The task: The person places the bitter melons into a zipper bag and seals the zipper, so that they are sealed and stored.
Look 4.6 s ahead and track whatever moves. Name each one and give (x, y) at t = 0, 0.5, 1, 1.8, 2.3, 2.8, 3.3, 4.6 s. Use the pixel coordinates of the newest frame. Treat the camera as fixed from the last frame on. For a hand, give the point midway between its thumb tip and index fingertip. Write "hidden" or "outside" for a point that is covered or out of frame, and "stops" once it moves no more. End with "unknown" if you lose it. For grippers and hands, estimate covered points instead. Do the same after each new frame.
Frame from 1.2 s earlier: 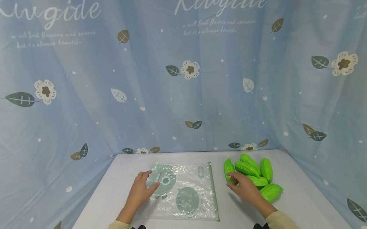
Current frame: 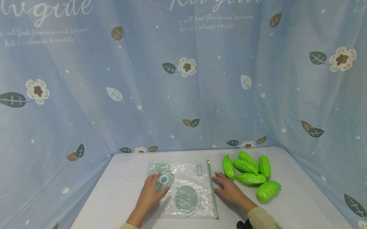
left hand: (162, 182) (167, 183) (177, 185) (193, 182) (199, 181) (201, 179) (203, 179) (201, 183)

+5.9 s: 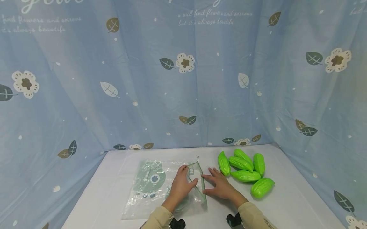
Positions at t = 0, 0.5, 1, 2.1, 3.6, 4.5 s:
left hand: (190, 174) (191, 182) (196, 184) (189, 176) (188, 179) (190, 182)

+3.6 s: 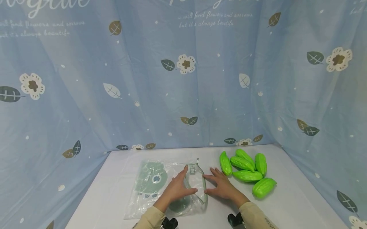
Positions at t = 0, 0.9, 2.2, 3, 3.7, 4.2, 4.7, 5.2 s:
green bitter melon: (225, 163) (225, 163) (225, 163) (225, 163) (225, 164) (224, 166) (222, 171) (220, 175)

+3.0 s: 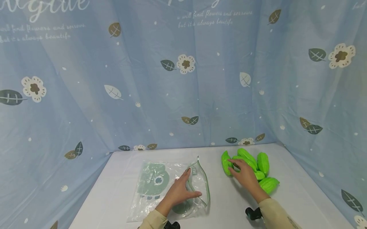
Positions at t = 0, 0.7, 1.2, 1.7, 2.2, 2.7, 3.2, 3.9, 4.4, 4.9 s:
green bitter melon: (227, 163) (226, 164) (225, 165) (223, 170) (221, 175) (221, 179) (220, 182) (220, 180) (214, 179) (208, 181)
right hand: (228, 165) (224, 164) (223, 167) (221, 173) (219, 179) (218, 184) (217, 187) (217, 184) (212, 184) (206, 185)

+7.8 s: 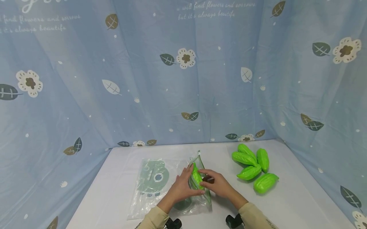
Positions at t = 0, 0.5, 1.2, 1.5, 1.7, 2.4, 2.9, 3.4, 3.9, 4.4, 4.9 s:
green bitter melon: (244, 158) (244, 158) (244, 158) (244, 158) (244, 158) (244, 158) (243, 159) (240, 161) (236, 163) (233, 165) (231, 168)
green bitter melon: (249, 172) (249, 172) (249, 172) (249, 172) (249, 172) (249, 172) (249, 172) (245, 178) (243, 182) (242, 185) (241, 187)
right hand: (197, 178) (208, 177) (222, 170) (230, 165) (234, 162) (242, 158) (241, 160) (239, 161) (236, 164) (231, 165) (229, 167)

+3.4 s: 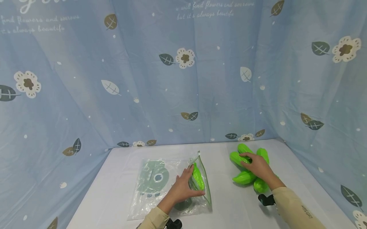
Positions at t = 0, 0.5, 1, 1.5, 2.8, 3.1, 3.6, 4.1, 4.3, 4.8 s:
green bitter melon: (240, 161) (236, 163) (233, 165) (230, 168) (222, 174) (219, 176) (218, 178) (216, 175) (213, 174) (208, 174)
green bitter melon: (245, 177) (243, 182) (241, 184) (240, 187) (238, 190) (239, 188) stops
right hand: (239, 161) (236, 163) (231, 165) (229, 167) (220, 174) (217, 176) (215, 178) (214, 175) (212, 175) (206, 175)

